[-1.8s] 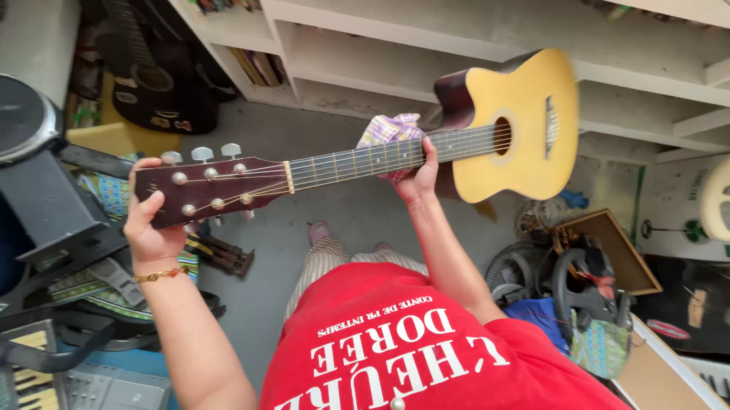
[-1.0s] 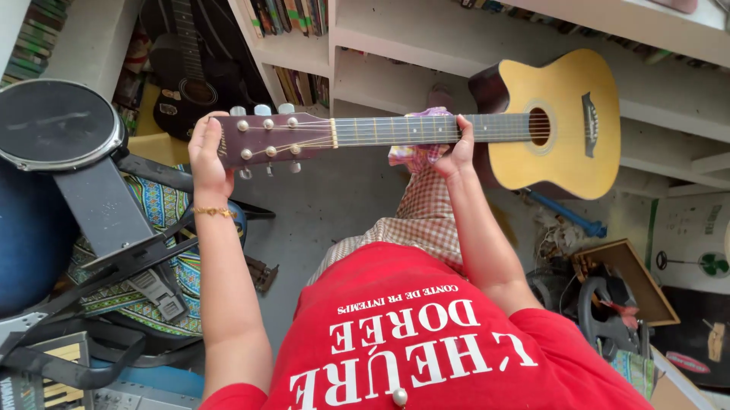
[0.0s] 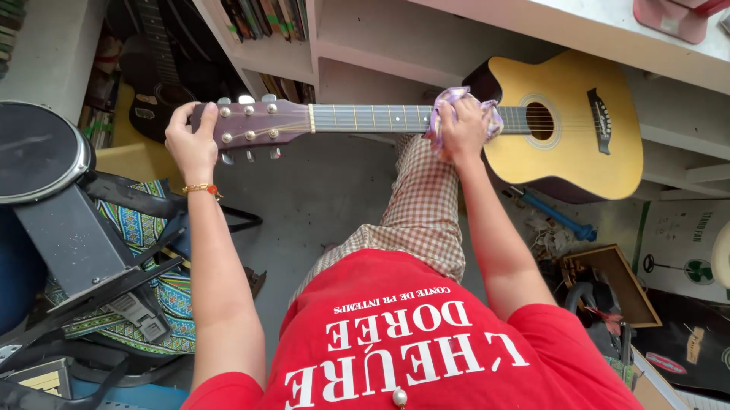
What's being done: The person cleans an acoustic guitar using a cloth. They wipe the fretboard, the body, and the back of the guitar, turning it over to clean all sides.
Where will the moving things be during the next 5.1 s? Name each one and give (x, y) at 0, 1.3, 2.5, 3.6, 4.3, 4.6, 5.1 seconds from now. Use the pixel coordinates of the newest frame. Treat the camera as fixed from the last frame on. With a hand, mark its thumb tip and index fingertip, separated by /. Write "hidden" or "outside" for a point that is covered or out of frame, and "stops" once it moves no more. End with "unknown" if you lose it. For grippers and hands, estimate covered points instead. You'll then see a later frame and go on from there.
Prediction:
purple plaid cloth: (462, 114) (473, 153) (413, 219) (391, 211) stops
left hand: (212, 105)/(201, 105) (335, 164)/(340, 148) (388, 165)/(393, 154) (385, 147)/(391, 145) (395, 149)/(399, 147) (394, 161)/(401, 159) (395, 173)/(399, 172)
right hand: (442, 104)/(443, 99) (513, 150)/(499, 129) (413, 185)/(406, 184) (407, 184)/(402, 182) (404, 175)/(406, 175) (409, 175)/(405, 172) (407, 174)/(400, 172)

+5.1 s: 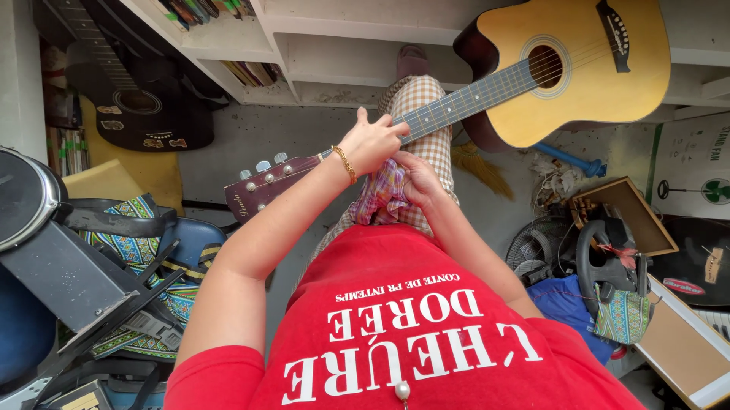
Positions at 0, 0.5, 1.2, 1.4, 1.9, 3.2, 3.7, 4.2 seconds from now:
left hand: (382, 153)/(386, 151) (391, 154)/(387, 153) (379, 149)/(379, 140) (372, 150)/(373, 144) (369, 149)/(369, 145) (385, 150)/(391, 144) (381, 149)/(391, 138) (375, 129)/(378, 122)

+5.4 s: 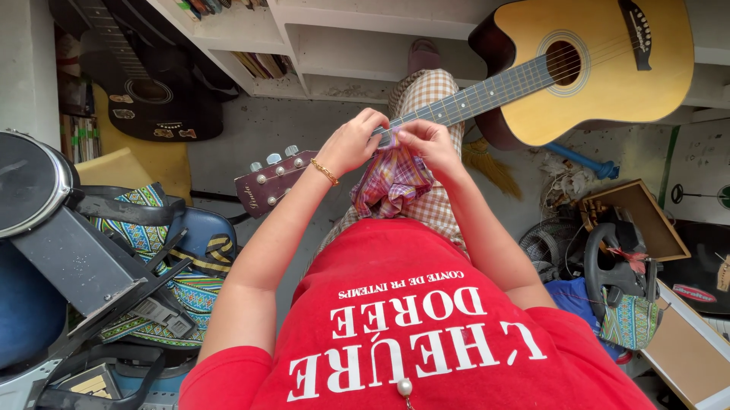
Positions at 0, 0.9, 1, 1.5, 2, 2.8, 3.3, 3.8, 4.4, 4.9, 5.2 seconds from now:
purple plaid cloth: (391, 179) (382, 184) (381, 183) (381, 186) (381, 187) (379, 188) (385, 179) (384, 167) (396, 174) (392, 179) (391, 180)
left hand: (380, 136)/(384, 126) (379, 138)/(382, 133) (381, 139)/(381, 134) (381, 142)/(382, 139) (382, 137)/(383, 132) (386, 145)/(390, 142) (392, 130)/(398, 109) (375, 141)/(376, 121) (386, 153)/(391, 146) (383, 159)/(389, 155) (384, 153)/(387, 151)
right hand: (402, 135)/(397, 132) (389, 139)/(397, 136) (391, 141)/(395, 136) (394, 156)/(391, 147) (399, 161)/(392, 147) (399, 159)/(398, 146) (405, 135)/(405, 122) (406, 106)/(407, 111) (405, 134)/(403, 128) (393, 134)/(398, 129) (399, 145)/(396, 139)

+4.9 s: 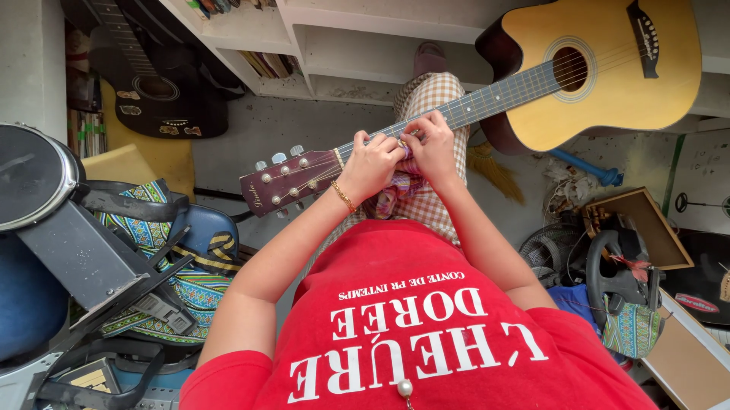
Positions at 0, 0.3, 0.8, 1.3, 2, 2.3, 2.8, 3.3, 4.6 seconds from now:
left hand: (392, 160)/(398, 156) (393, 154)/(396, 152) (389, 137)/(392, 132) (388, 139)/(387, 138) (394, 139)/(390, 139) (391, 138)/(387, 137) (388, 133)/(385, 131) (388, 134)/(386, 132) (394, 151)/(403, 142)
right hand: (403, 135)/(408, 131) (409, 146)/(406, 140) (411, 165)/(403, 135) (412, 163)/(405, 140) (414, 161)/(405, 136) (415, 146)/(414, 132) (398, 138)/(407, 129) (411, 116)/(414, 117) (411, 130)/(415, 126)

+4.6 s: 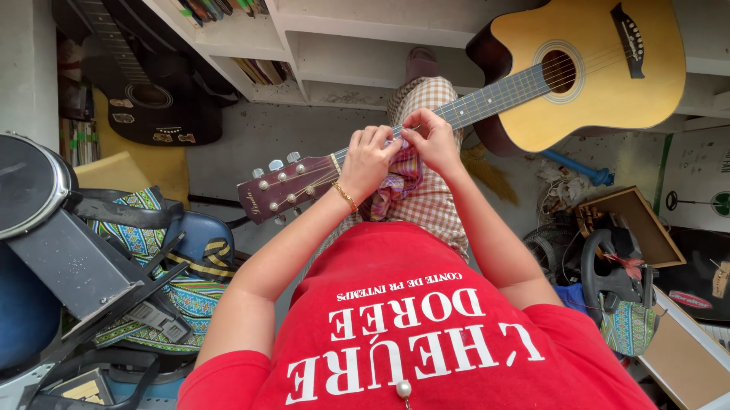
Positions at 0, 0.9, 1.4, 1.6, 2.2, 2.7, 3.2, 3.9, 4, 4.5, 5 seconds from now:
purple plaid cloth: (398, 174) (393, 181) (386, 181) (384, 185) (395, 176) (394, 176) (388, 179) (398, 169) (398, 169) (402, 159) (411, 146)
left hand: (387, 152)/(396, 143) (386, 140)/(387, 134) (384, 136)/(383, 133) (385, 135)/(384, 135) (384, 148)/(384, 144) (384, 135)/(384, 134) (384, 130)/(381, 129) (388, 135)/(383, 135) (387, 136)/(384, 134) (385, 134)/(384, 127) (428, 109)/(407, 104)
right hand: (404, 131)/(407, 127) (411, 157)/(399, 140) (395, 159)/(395, 135) (402, 160)/(398, 134) (394, 136)/(390, 131) (403, 138)/(402, 131) (399, 161)/(395, 133) (396, 125)/(393, 120) (396, 132)/(393, 123) (409, 93)/(412, 94) (458, 93)/(455, 102)

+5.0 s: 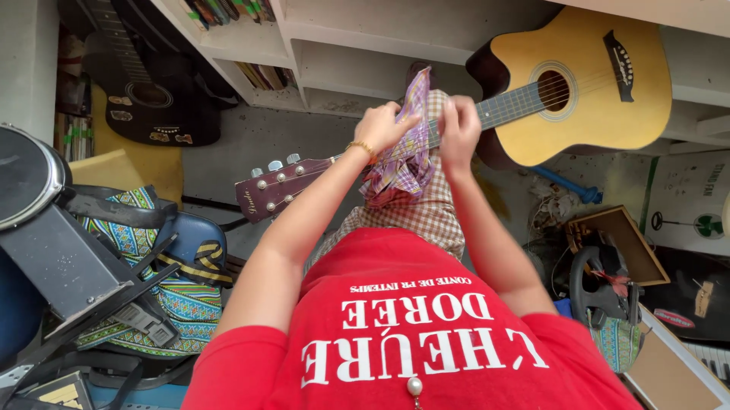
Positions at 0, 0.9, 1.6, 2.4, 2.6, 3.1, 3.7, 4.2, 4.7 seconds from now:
yellow acoustic guitar: (510, 106) (503, 98) (514, 100) (525, 94) (522, 92) (526, 96) (523, 97) (520, 98) (524, 94)
purple plaid cloth: (401, 154) (363, 160) (392, 163) (431, 165) (441, 167) (427, 153) (422, 165) (415, 174) (401, 173)
left hand: (419, 118)/(399, 112) (343, 124)/(329, 114) (399, 103)/(385, 92) (384, 163)/(390, 92) (391, 148)/(394, 90) (380, 114)/(374, 116) (370, 123)/(358, 118) (380, 122)/(370, 119) (407, 110)/(400, 104)
right hand: (447, 103)/(445, 112) (355, 172)/(349, 171) (396, 160)/(391, 155) (445, 174)/(446, 171) (449, 173)/(450, 167) (407, 172)/(413, 167) (369, 180)/(387, 165) (357, 186)/(363, 185) (425, 156)/(441, 152)

